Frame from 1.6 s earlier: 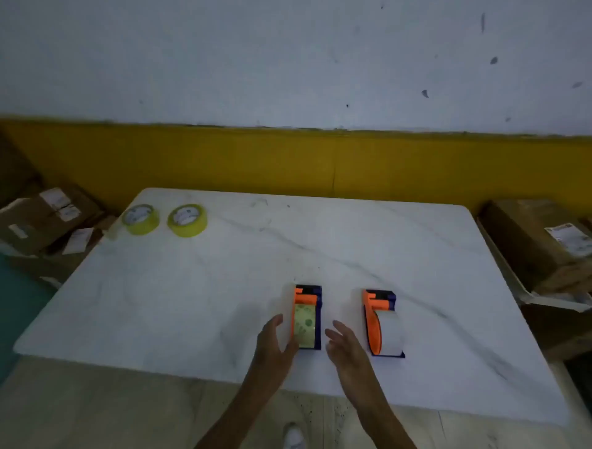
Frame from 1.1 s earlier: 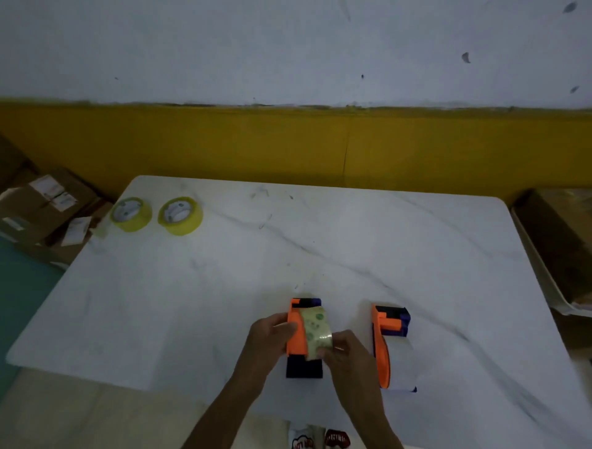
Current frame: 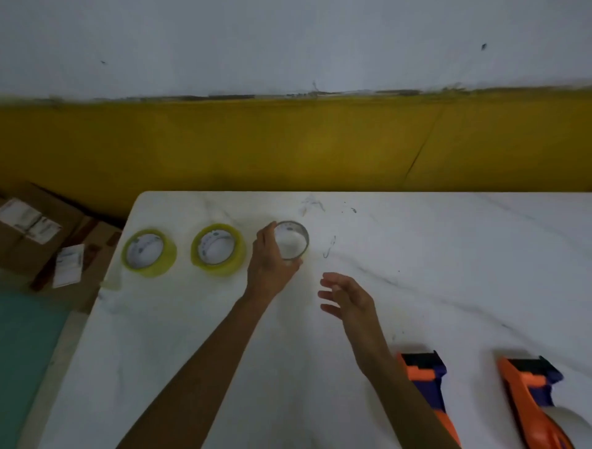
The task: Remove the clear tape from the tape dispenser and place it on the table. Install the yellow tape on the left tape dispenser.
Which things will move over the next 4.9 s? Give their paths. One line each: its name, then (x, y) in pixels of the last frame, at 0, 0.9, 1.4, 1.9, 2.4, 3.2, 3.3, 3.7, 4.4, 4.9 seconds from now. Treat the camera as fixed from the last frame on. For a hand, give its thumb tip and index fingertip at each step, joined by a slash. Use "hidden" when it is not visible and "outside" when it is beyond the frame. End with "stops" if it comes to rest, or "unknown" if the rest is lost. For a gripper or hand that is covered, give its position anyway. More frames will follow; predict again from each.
yellow tape roll: (218, 249) (272, 308) (484, 422) outside (449, 437) (440, 428) (437, 439) (445, 432) (411, 416) (408, 406)
orange and blue tape dispenser: (427, 393) (427, 393) (427, 393) (416, 401) (414, 388) (411, 389) (415, 396) (408, 378) (399, 384) (396, 374)
left hand: (303, 259)/(275, 224) (263, 293)/(273, 291) (448, 390)/(471, 395) outside outside/(445, 420) outside/(445, 420) (471, 448)/(447, 421) outside/(466, 435) (427, 418)/(429, 414) (428, 430)/(375, 384)
right hand: (336, 282)/(323, 277) (296, 362)/(305, 310) outside (502, 448)/outside (470, 413)/(447, 411) (426, 292)/(427, 280) (421, 298)/(420, 289) (417, 343)/(407, 355) (420, 399)/(420, 396) (499, 419)/(487, 407)

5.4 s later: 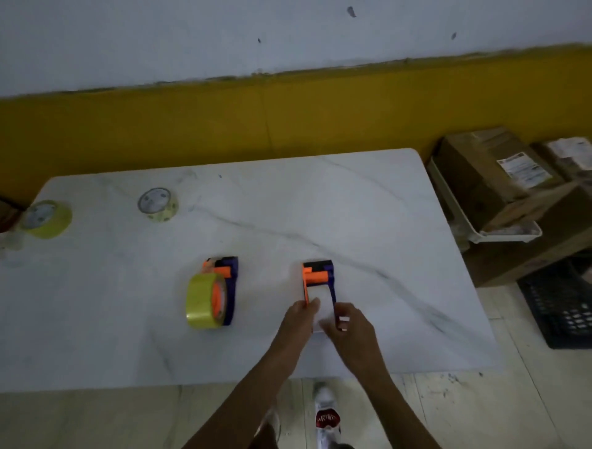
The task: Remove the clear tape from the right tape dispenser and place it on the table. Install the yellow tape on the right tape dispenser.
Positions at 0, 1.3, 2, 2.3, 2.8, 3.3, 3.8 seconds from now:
clear tape roll with white core: (321, 306) (125, 246) (103, 216) stops
yellow tape roll: (46, 218) (46, 218) (39, 215) (20, 225) (93, 242) (339, 294) (345, 312)
left hand: (321, 301)/(323, 306) (136, 253)/(120, 230) (59, 234)/(42, 215) (9, 220)/(17, 223) (49, 246)/(72, 243) (319, 322)/(303, 295) (324, 306)/(332, 309)
right hand: (321, 322)/(328, 313) (147, 241)/(148, 237) (89, 213)/(90, 212) (52, 228)/(54, 225) (115, 220)/(112, 234) (338, 271)/(360, 251) (337, 311)/(349, 277)

